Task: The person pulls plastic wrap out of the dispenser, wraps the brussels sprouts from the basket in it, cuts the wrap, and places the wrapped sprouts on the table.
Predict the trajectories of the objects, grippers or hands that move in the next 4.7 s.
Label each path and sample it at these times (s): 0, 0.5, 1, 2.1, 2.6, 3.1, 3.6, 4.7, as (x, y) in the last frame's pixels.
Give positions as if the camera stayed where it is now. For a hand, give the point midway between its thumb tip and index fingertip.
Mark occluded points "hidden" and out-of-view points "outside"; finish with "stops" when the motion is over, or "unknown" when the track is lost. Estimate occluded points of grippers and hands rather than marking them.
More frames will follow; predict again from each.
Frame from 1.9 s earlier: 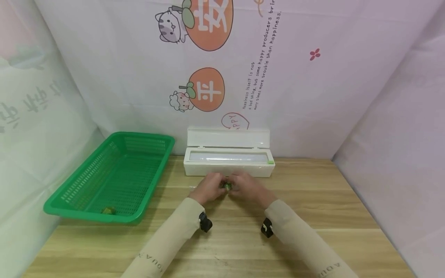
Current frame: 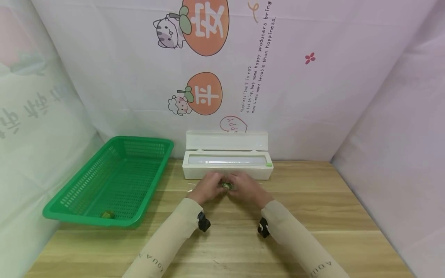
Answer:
clear plastic wrap sheet: (226, 183) (226, 183) (226, 183) (205, 187) stops
left hand: (232, 187) (231, 185) (231, 185) (245, 171) (261, 163) (270, 165) (277, 163) (277, 163)
right hand: (229, 187) (228, 185) (229, 184) (270, 164) stops

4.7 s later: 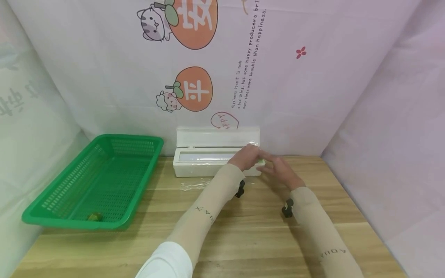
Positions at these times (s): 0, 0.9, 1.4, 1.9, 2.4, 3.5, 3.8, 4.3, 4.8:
small green cutter slider: (261, 161) (258, 160) (254, 159) (247, 161) (239, 161) (182, 162) (177, 162) stops
left hand: (269, 159) (260, 162) (255, 162) (249, 162) (243, 163) (186, 163) (181, 163) (180, 163) (188, 161)
right hand: (261, 160) (263, 160) (263, 160) (263, 160) (264, 160) (263, 160) (263, 160) (264, 161) (270, 156)

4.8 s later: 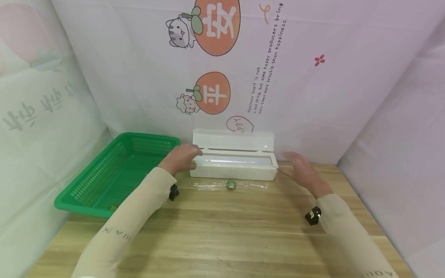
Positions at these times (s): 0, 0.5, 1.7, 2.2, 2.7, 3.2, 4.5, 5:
green brussels sprout: (231, 185) (231, 185) (231, 184) (232, 186) (233, 189) (232, 206) (232, 200) (232, 196)
clear plastic wrap sheet: (231, 185) (231, 185) (233, 181) (234, 181) (235, 187) (233, 201) (233, 197) (231, 195)
left hand: (203, 161) (225, 179) (238, 184) (238, 188) (238, 192) (237, 208) (234, 198) (236, 198)
right hand: (284, 161) (257, 177) (235, 184) (237, 188) (238, 192) (237, 208) (236, 202) (237, 197)

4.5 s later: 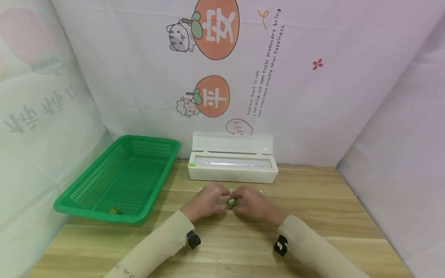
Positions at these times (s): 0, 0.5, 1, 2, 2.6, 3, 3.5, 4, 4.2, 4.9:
green brussels sprout: (232, 202) (231, 199) (231, 197) (231, 190) (230, 194) (229, 195) (230, 196) (229, 195) (228, 193) (220, 194)
clear plastic wrap sheet: (232, 198) (231, 197) (231, 195) (231, 190) (230, 192) (229, 195) (236, 196) (239, 196) (239, 193) (235, 193)
left hand: (233, 201) (236, 201) (235, 196) (236, 191) (233, 193) (234, 196) (237, 196) (234, 197) (234, 195) (226, 196)
right hand: (236, 205) (236, 200) (236, 200) (237, 193) (234, 197) (235, 194) (251, 189) (262, 186) (265, 183) (263, 189)

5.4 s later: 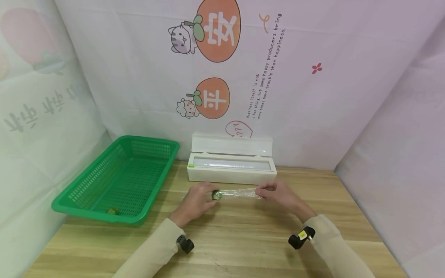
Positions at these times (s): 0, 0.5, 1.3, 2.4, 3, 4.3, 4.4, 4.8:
green brussels sprout: (216, 195) (216, 190) (219, 174) (220, 182) (227, 187) (247, 183) stops
clear plastic wrap sheet: (235, 194) (231, 191) (223, 183) (223, 182) (227, 187) stops
left hand: (223, 196) (222, 191) (224, 174) (226, 183) (235, 186) (217, 190) (219, 191) (218, 187)
right hand: (261, 192) (256, 194) (229, 194) (233, 180) (232, 185) (253, 183) stops

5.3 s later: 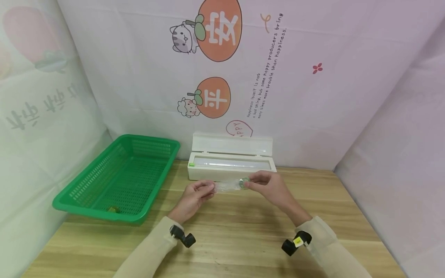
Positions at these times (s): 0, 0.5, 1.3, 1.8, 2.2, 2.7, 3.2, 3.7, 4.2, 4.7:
green brussels sprout: (244, 183) (237, 183) (242, 182) (234, 184) (228, 184) (221, 181) (216, 182) (215, 186) (220, 189) (217, 190)
clear plastic wrap sheet: (229, 185) (230, 185) (233, 180) (233, 183) (230, 184) (227, 186) (227, 186) (226, 186) (222, 188) (218, 190)
left hand: (217, 186) (229, 186) (226, 177) (240, 187) (235, 185) (227, 183) (221, 183) (220, 188) (225, 191) (229, 192)
right hand: (251, 183) (243, 184) (248, 182) (239, 185) (241, 182) (241, 185) (241, 185) (241, 182) (231, 188) (223, 192)

